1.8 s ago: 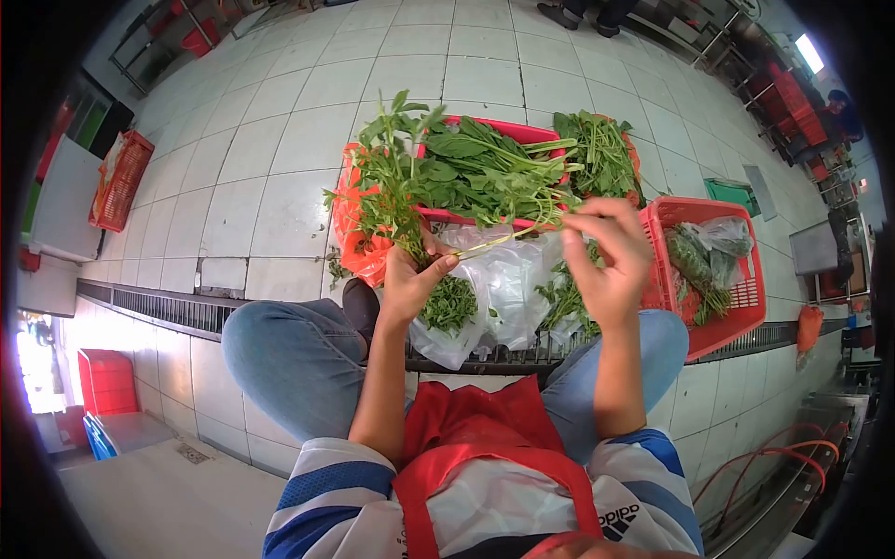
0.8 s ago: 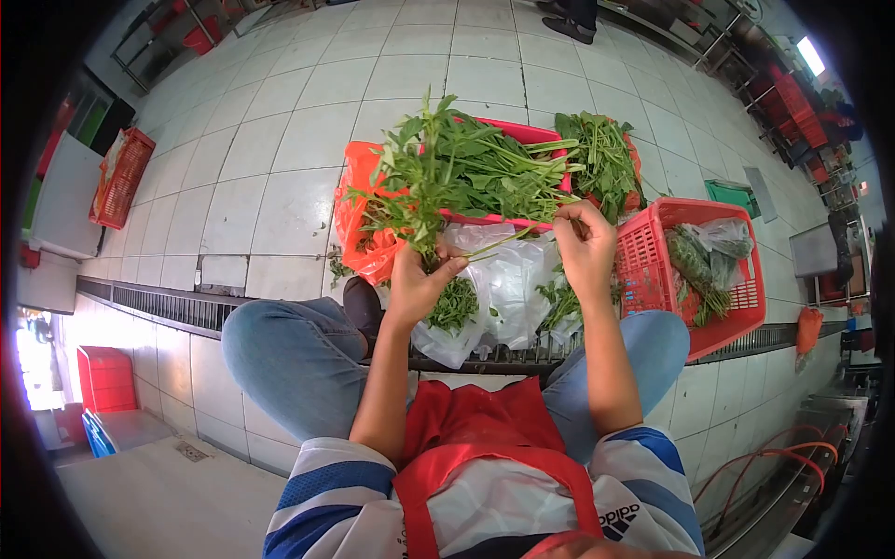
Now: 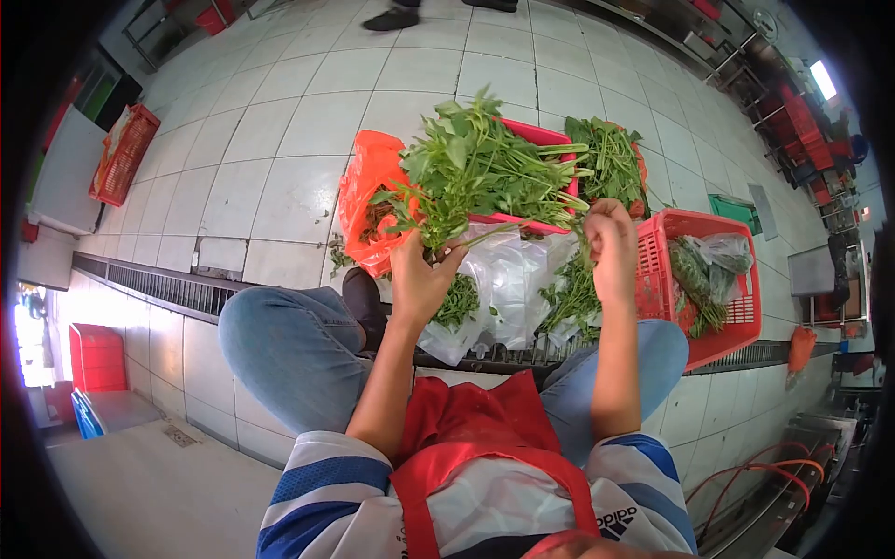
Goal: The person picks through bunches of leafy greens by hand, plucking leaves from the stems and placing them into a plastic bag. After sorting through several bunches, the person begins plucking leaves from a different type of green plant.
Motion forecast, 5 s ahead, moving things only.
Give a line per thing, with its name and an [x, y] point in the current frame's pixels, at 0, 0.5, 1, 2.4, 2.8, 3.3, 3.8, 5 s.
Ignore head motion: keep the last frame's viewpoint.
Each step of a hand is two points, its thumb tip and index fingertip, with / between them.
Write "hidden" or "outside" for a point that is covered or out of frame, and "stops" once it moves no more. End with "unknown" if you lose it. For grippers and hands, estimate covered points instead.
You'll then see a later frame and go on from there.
bunch of thin-stemmed leafy greens: [445, 182] [436, 189] [356, 183] [184, 273] [323, 212] [367, 209] [395, 201] [182, 273]
left hand: [460, 252]/[447, 241] [466, 254]/[452, 247] [427, 233]/[406, 238] [238, 252]/[247, 250] [377, 220]/[380, 215] [429, 233]/[425, 227] [447, 245]/[441, 241] [228, 346]/[246, 318]
right hand: [595, 216]/[592, 211] [516, 239]/[519, 234] [476, 267]/[476, 270] [426, 193]/[418, 191] [462, 164]/[452, 161] [496, 188]/[491, 179] [475, 212]/[472, 205] [413, 261]/[412, 257]

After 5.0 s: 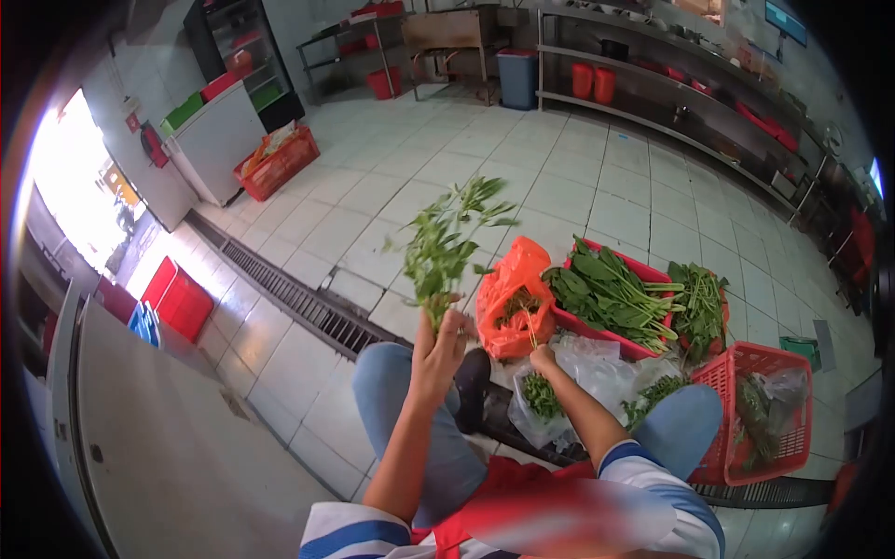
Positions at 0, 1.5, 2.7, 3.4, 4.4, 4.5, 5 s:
bunch of thin-stemmed leafy greens: [442, 254] [647, 400] [667, 373] [597, 342] [664, 363] [663, 364] [650, 366]
left hand: [456, 313]/[468, 306] [637, 429]/[641, 423] [669, 403]/[663, 399] [624, 349]/[618, 358] [658, 387]/[663, 381] [660, 389]/[664, 380] [666, 403]/[667, 395]
right hand: [534, 349]/[533, 348] [647, 434]/[642, 430] [687, 401]/[686, 389] [735, 400]/[725, 384] [721, 390]/[723, 392] [734, 389]/[734, 393] [699, 396]/[703, 389]

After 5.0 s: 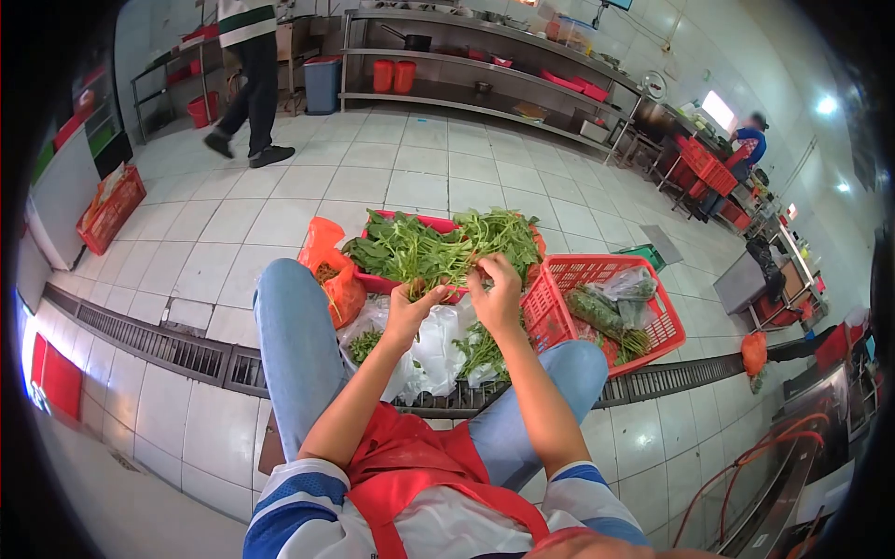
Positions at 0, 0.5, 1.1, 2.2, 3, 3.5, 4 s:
bunch of thin-stemmed leafy greens: [413, 260] [411, 259] [409, 256] [429, 264] [421, 261] [424, 260] [393, 249]
left hand: [442, 288]/[444, 284] [438, 288]/[439, 282] [426, 280]/[433, 278] [435, 285]/[441, 287] [432, 283]/[439, 282] [433, 283]/[440, 283] [400, 267]/[413, 269]
right hand: [473, 271]/[475, 265] [487, 267]/[483, 270] [480, 262]/[474, 263] [479, 263]/[482, 259] [524, 256]/[518, 256] [466, 282]/[464, 276] [524, 250]/[519, 252]

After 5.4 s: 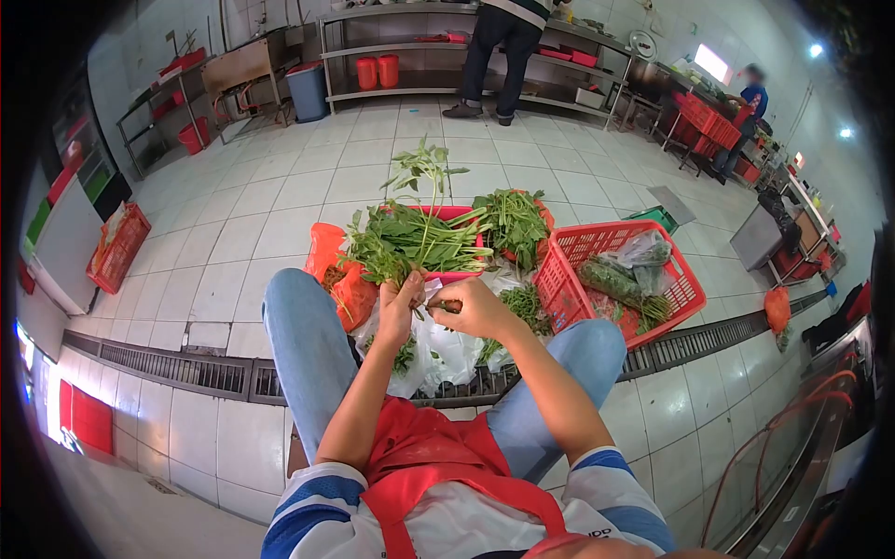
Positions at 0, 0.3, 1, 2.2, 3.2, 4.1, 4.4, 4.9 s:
bunch of thin-stemmed leafy greens: [386, 256] [381, 258] [398, 250] [380, 218] [337, 263] [375, 273] stops
left hand: [415, 272]/[421, 273] [412, 270]/[418, 272] [413, 264]/[415, 267] [406, 235]/[407, 239] [357, 262]/[364, 266] [397, 280]/[398, 281] stops
right hand: [438, 316]/[433, 306] [435, 314]/[433, 304] [485, 237]/[484, 248] [483, 251]/[482, 256] [412, 314]/[412, 317] [403, 267]/[402, 266] [433, 237]/[434, 231] [414, 261]/[413, 256]

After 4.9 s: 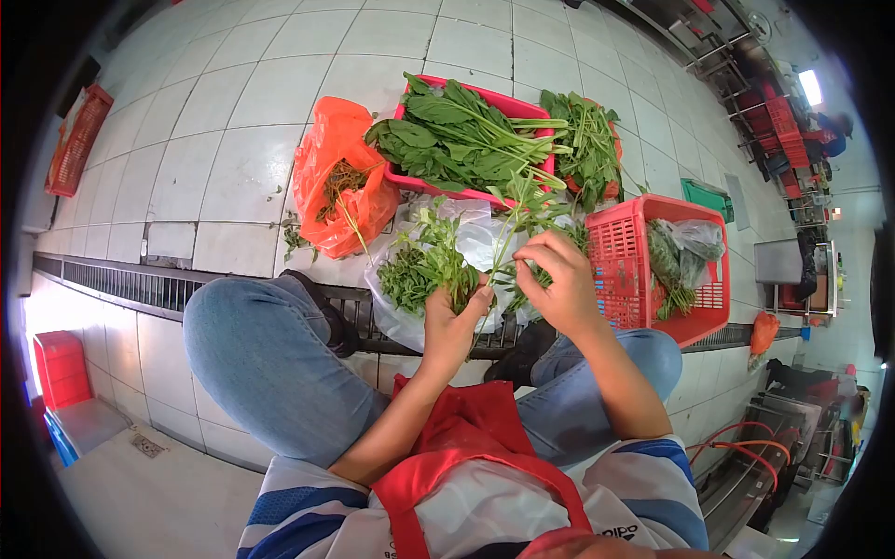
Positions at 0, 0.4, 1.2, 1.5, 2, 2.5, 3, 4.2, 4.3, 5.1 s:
bunch of thin-stemmed leafy greens: [450, 261] [451, 261] [458, 261] [396, 258] [394, 269] [413, 266] [425, 265] [412, 255] [414, 255] [420, 258]
left hand: [486, 289]/[487, 285] [487, 293]/[486, 287] [484, 297]/[481, 292] [439, 275]/[441, 278] [428, 279]/[431, 277] [445, 275]/[455, 280] [459, 280]/[469, 287] stops
right hand: [525, 265]/[526, 258] [586, 229]/[579, 229] [527, 257]/[526, 250] [548, 226]/[543, 229] [488, 193]/[456, 192] [553, 213]/[540, 188] [527, 232]/[530, 216] [505, 255]/[495, 240] [509, 256]/[503, 240] [504, 262]/[498, 248]

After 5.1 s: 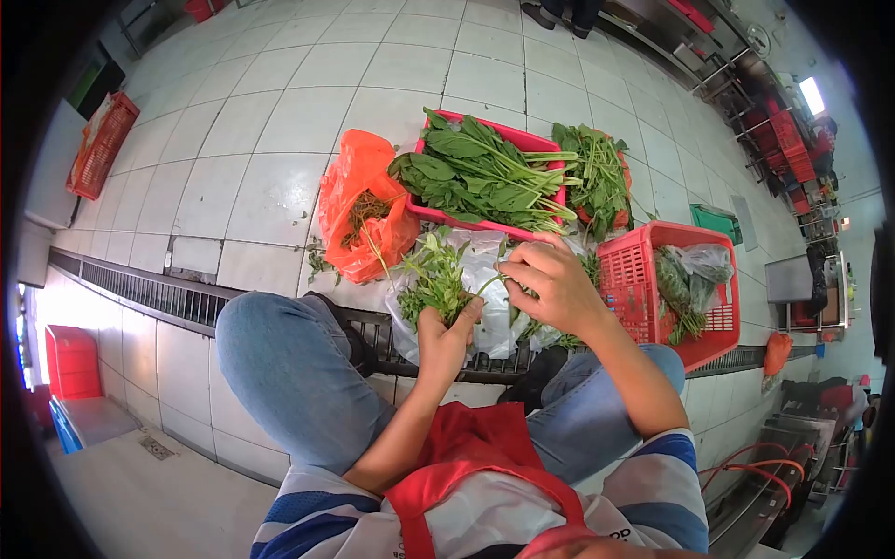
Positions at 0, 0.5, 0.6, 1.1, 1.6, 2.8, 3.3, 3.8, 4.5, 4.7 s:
bunch of thin-stemmed leafy greens: [441, 279] [446, 281] [448, 280] [393, 281] [396, 286] [414, 278] [479, 226] [473, 243] [464, 263] [460, 261]
left hand: [477, 298]/[478, 309] [481, 300]/[482, 316] [483, 301]/[483, 317] [439, 290]/[445, 296] [428, 289]/[435, 276] [448, 293]/[441, 259] [489, 303]/[486, 298] [486, 303]/[479, 301] [457, 293]/[460, 290] [453, 291]/[454, 288]
right hand: [515, 284]/[510, 271] [522, 285]/[515, 276] [520, 284]/[515, 276] [547, 237]/[538, 245] [463, 273]/[453, 270] [465, 311]/[461, 301] [496, 288]/[492, 282] [491, 292]/[491, 287] [520, 267]/[520, 259] [519, 266]/[517, 255]

